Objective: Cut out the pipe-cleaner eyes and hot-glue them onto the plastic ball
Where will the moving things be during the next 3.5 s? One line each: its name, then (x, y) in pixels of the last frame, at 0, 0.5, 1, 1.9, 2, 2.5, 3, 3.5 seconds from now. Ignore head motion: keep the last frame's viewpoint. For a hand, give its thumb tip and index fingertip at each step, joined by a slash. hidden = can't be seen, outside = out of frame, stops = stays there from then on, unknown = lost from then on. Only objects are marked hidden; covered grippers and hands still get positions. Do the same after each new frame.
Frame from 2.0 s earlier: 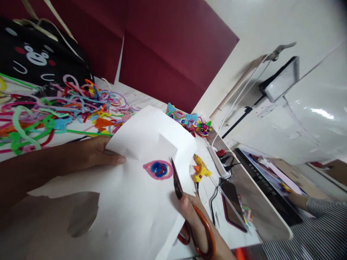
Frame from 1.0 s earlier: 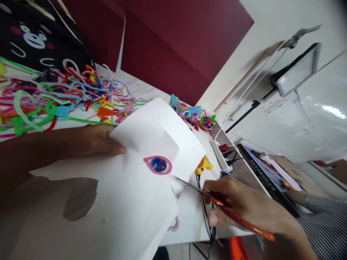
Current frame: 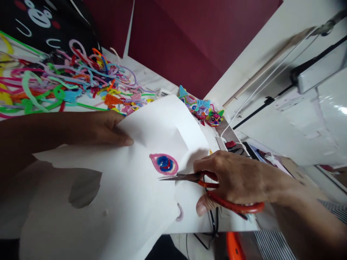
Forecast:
white paper sheet with a pink and blue pipe-cleaner eye: (131, 179) (130, 178) (131, 177) (131, 178) (130, 178) (132, 175) (132, 173) (133, 172)
orange-handled scissors: (204, 181) (199, 179) (199, 179) (195, 182) (195, 182) (197, 180) (195, 180) (192, 178)
left hand: (133, 145)/(130, 148) (133, 146)/(133, 148) (134, 145)/(133, 147) (135, 145)/(135, 148) (135, 145)/(135, 147) (134, 144)/(131, 147) (137, 143)/(137, 145) (138, 141)/(137, 143)
right hand: (194, 218)/(196, 185) (190, 217)/(191, 184) (188, 214)/(194, 187) (184, 216)/(197, 189) (183, 216)/(195, 188) (182, 208)/(195, 187) (182, 205)/(193, 185) (177, 201)/(189, 181)

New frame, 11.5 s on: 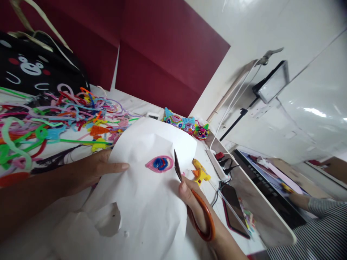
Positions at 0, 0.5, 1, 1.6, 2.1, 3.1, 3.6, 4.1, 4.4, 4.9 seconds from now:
white paper sheet with a pink and blue pipe-cleaner eye: hidden hidden hidden (136, 194) (134, 196) (133, 199) (132, 198) (129, 201) (126, 203) (122, 206)
orange-handled scissors: hidden (184, 191) (186, 196) (186, 195) (184, 195) (182, 198) (182, 195) (182, 198) (181, 198) (181, 203)

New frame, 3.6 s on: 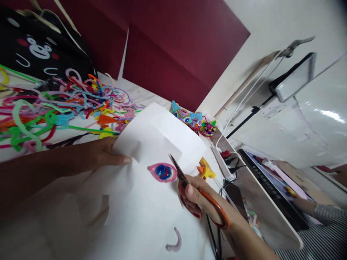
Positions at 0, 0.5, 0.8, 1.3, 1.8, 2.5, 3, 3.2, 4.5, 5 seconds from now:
white paper sheet with a pink and blue pipe-cleaner eye: (138, 189) (136, 191) (133, 193) (129, 196) (126, 200) (122, 201) (123, 191) (130, 180) (173, 186) (178, 188)
orange-handled scissors: (190, 191) (189, 193) (188, 194) (188, 199) (185, 204) (184, 206) (191, 208) (198, 201) (202, 140) (205, 143)
left hand: (135, 162)/(137, 160) (135, 162)/(137, 162) (134, 164)/(135, 166) (131, 166)/(127, 167) (130, 169)/(128, 172) (128, 169)/(126, 171) (126, 162)/(127, 162) (127, 156)/(131, 155) (123, 117)/(126, 109) (169, 151)/(176, 144)
right hand: (186, 189)/(188, 202) (183, 197)/(192, 205) (182, 201)/(192, 207) (178, 207)/(195, 211) (181, 210)/(183, 217) (175, 213)/(192, 219) (190, 216)/(188, 225) (185, 221)/(192, 213) (198, 157)/(197, 147) (201, 154)/(193, 147)

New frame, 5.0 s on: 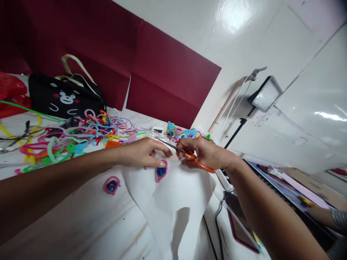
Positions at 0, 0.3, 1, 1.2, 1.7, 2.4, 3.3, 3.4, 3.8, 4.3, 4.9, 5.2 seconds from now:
white paper sheet with a pink and blue pipe-cleaner eye: (172, 195) (173, 196) (166, 128) (165, 137) (166, 151) (171, 158) (171, 157) (169, 153) (169, 150) (173, 147) (169, 146) (167, 146)
orange-handled scissors: (190, 155) (188, 155) (200, 168) (178, 180) (185, 177) (191, 174) (201, 171) (205, 172) (176, 185) (180, 183) (180, 183) (202, 177)
left hand: (164, 165)/(171, 159) (162, 168)/(169, 165) (152, 130)/(147, 132) (154, 142)/(148, 144) (156, 147)/(150, 148) (162, 156)/(155, 155) (160, 153)/(150, 159) (158, 148)/(151, 156) (162, 151)/(155, 156) (164, 155)/(153, 163) (161, 146)/(153, 153) (156, 142)/(149, 150)
right hand: (188, 164)/(181, 160) (187, 161)/(180, 159) (180, 176)/(188, 171) (163, 187)/(170, 186) (171, 174)/(177, 178) (178, 172)/(187, 176) (188, 165)/(193, 169) (189, 165)/(195, 169) (169, 185)/(167, 192) (174, 180)/(169, 190) (172, 184)/(171, 191) (190, 179)/(192, 181)

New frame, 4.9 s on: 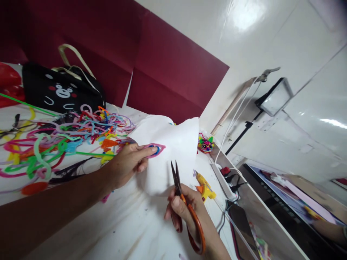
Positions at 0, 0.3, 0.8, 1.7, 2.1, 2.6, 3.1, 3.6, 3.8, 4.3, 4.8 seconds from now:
white paper sheet with a pink and blue pipe-cleaner eye: (170, 150) (167, 150) (169, 160) (165, 170) (164, 169) (163, 171) (162, 174) (162, 178) (162, 178) stops
orange-handled scissors: (180, 196) (205, 189) (204, 197) (197, 197) (196, 197) (193, 194) (190, 197) (190, 200) (189, 200) (190, 202) (192, 203)
left hand: (160, 150)/(152, 157) (155, 145)/(146, 154) (155, 150)/(142, 156) (156, 156)/(147, 163) (156, 157)/(150, 165) (158, 158)/(148, 165) (158, 164)/(143, 168) (159, 167)/(145, 171) stops
right hand: (172, 198)/(169, 203) (192, 191)/(194, 191) (197, 207)/(195, 203) (190, 211)/(195, 208) (187, 207)/(198, 208) (184, 205)/(195, 206) (184, 210)/(190, 207) (179, 215)/(194, 212) (178, 218)/(190, 209) (175, 213)/(198, 216) (175, 213)/(194, 218)

